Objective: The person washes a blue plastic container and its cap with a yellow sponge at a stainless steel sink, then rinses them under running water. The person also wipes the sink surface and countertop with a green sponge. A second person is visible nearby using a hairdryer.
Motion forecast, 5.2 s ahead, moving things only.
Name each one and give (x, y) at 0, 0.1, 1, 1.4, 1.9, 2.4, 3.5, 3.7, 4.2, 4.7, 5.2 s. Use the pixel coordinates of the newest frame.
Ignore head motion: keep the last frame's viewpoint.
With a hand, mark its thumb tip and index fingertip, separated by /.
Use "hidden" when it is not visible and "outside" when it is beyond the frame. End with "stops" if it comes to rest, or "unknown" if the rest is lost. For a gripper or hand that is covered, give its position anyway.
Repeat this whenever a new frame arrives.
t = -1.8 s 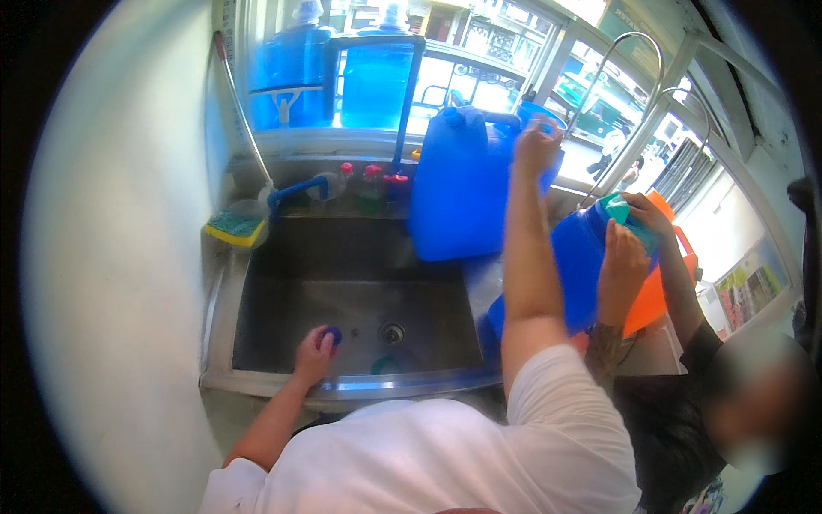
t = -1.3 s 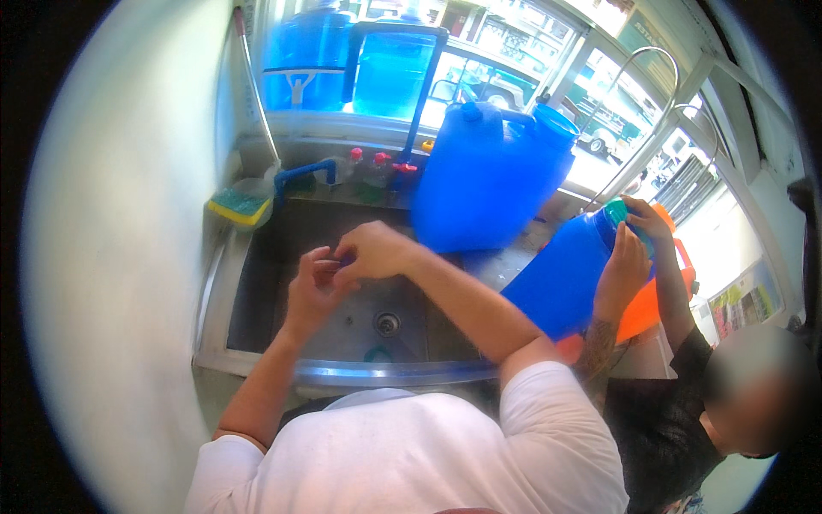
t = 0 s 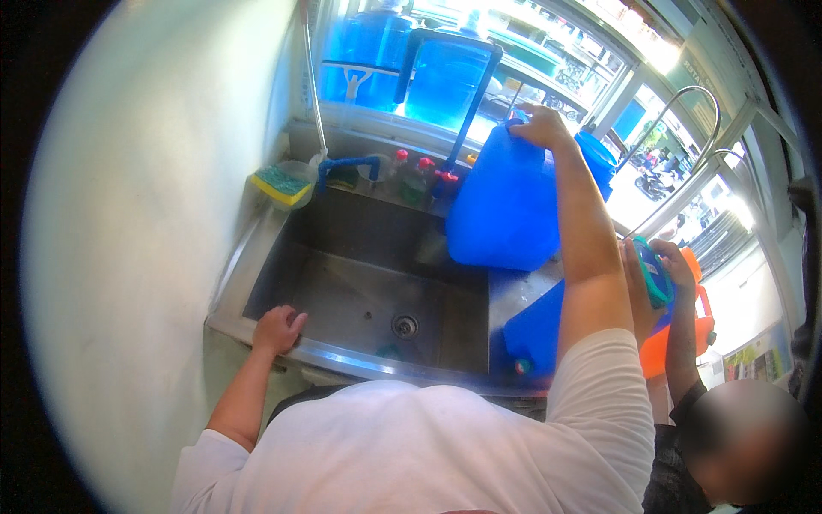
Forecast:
right hand: (509, 124)/(519, 113) (508, 125)/(523, 120) (505, 126)/(528, 116) (505, 129)/(518, 114) (508, 132)/(512, 111) (503, 130)/(509, 111) (501, 120)/(502, 116) (513, 129)/(524, 126) (515, 134)/(532, 122) (517, 134)/(534, 125) (518, 140)/(537, 111)

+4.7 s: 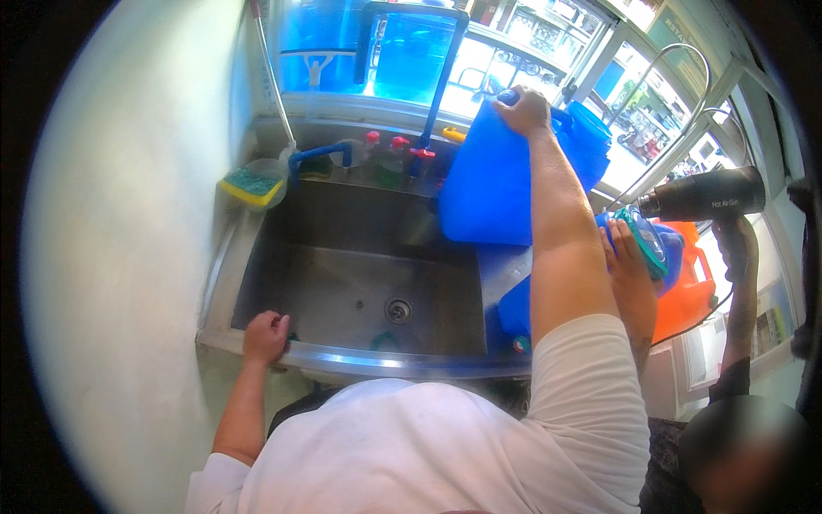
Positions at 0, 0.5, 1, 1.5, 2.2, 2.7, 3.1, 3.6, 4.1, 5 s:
right hand: (494, 102)/(511, 91) (495, 108)/(513, 77) (476, 103)/(502, 68) (407, 332)/(415, 315) (415, 340)/(424, 333) stops

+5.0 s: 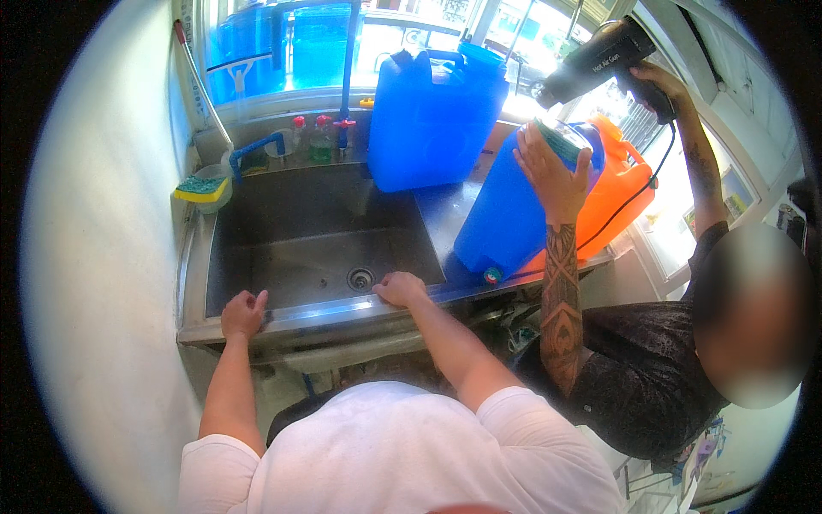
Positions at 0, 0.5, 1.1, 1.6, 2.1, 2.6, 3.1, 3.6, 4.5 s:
left hand: (264, 294)/(253, 305) (264, 293)/(253, 304) (263, 293)/(252, 304) (264, 294)/(252, 304) (263, 294)/(252, 304) (264, 295)/(252, 306) (263, 295)/(251, 305) (255, 299)/(246, 301) (238, 298)/(235, 289)

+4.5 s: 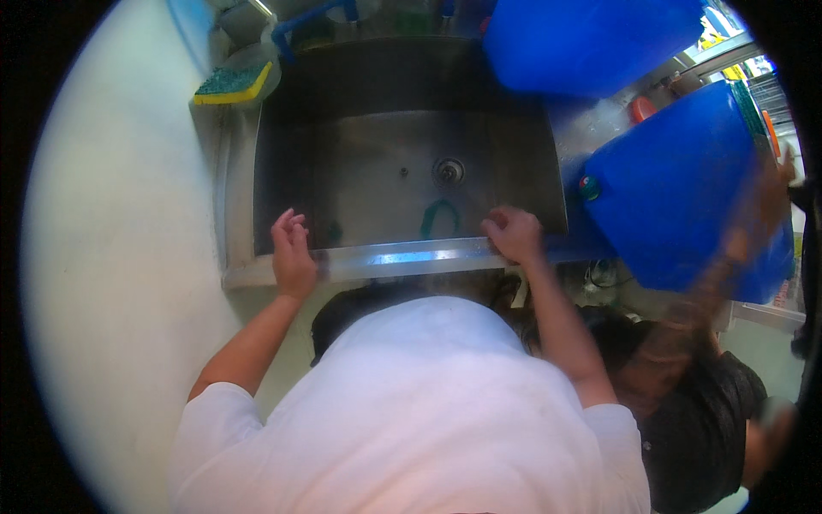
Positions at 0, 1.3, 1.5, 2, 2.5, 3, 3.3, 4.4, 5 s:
green plastic seal ring: (439, 220) (431, 243) (415, 236) (379, 222) (387, 168) (505, 187) (594, 227) (612, 286) hidden
left hand: (297, 226)/(292, 210) (292, 246)/(285, 238) (292, 244)/(285, 237) (289, 242)/(283, 236) (287, 236)/(284, 233) (340, 209)/(331, 196) (422, 216)/(418, 197) (433, 221)/(410, 210) (520, 123)/(501, 81)
right hand: (486, 222)/(495, 213) (414, 234)/(405, 228) (346, 235)/(339, 233) (396, 215)/(388, 212) (400, 172)/(396, 155) (513, 208)/(524, 173) (594, 243)/(606, 229) (620, 289)/(623, 288) (658, 293)/(650, 290)

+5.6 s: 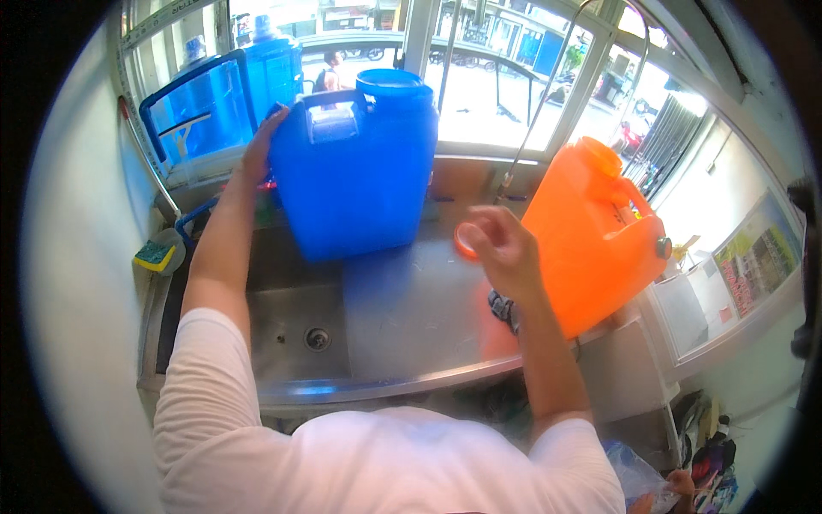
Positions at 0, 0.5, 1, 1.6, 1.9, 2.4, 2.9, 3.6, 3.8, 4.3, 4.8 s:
large blue plastic jerrycan: (356, 170) (368, 193) (383, 210) (373, 233) (436, 242) (489, 258) (502, 260) stops
small dark blue screw cap: (288, 128) (303, 149) (350, 160) (357, 240) (491, 250) (596, 265) (598, 263) hidden hidden hidden hidden
wide blue lid: (390, 81) (421, 84) (448, 267) (450, 235) hidden hidden hidden hidden hidden hidden hidden
white round inner lid: (390, 78) (424, 184) (448, 265) (450, 233) hidden hidden hidden hidden hidden hidden hidden
left hand: (281, 110)/(292, 115) (323, 159)/(292, 135) (360, 192)/(337, 140) (385, 274)/(333, 188) (467, 299)/(439, 203) (419, 202)/(410, 167) unknown
right hand: (471, 229)/(480, 214) (427, 109)/(429, 92) (447, 283)/(443, 279) (446, 252)/(444, 241) (494, 177)/(471, 186) (511, 195)/(533, 194) (519, 173)/(537, 180) stops

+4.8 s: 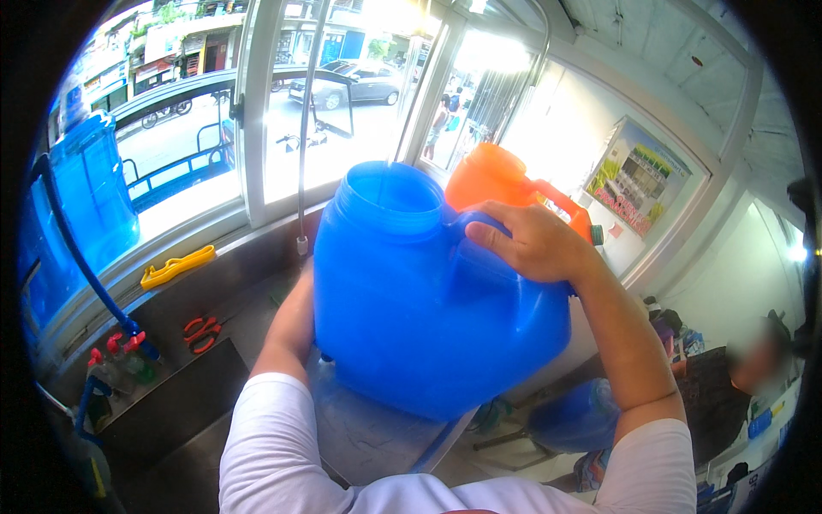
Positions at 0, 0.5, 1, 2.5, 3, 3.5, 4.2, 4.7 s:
large blue plastic jerrycan: (434, 302) (420, 297) (390, 290) (363, 292) (374, 287) (410, 283) (448, 283) (448, 283)
pale green sponge pad: (285, 295) (285, 295) (285, 295) (285, 295) (285, 295) (285, 295) (290, 288) (308, 298)
left hand: (367, 262)/(366, 232) (314, 299)/(308, 266) (264, 462)/(231, 435) outside outside outside outside outside
right hand: (471, 231)/(470, 218) (463, 232)/(465, 215) (450, 240)/(453, 206) (421, 223)/(426, 200) (428, 216)/(440, 185) (433, 232)/(448, 179) (281, 290)/(302, 268) (296, 308)/(308, 295)

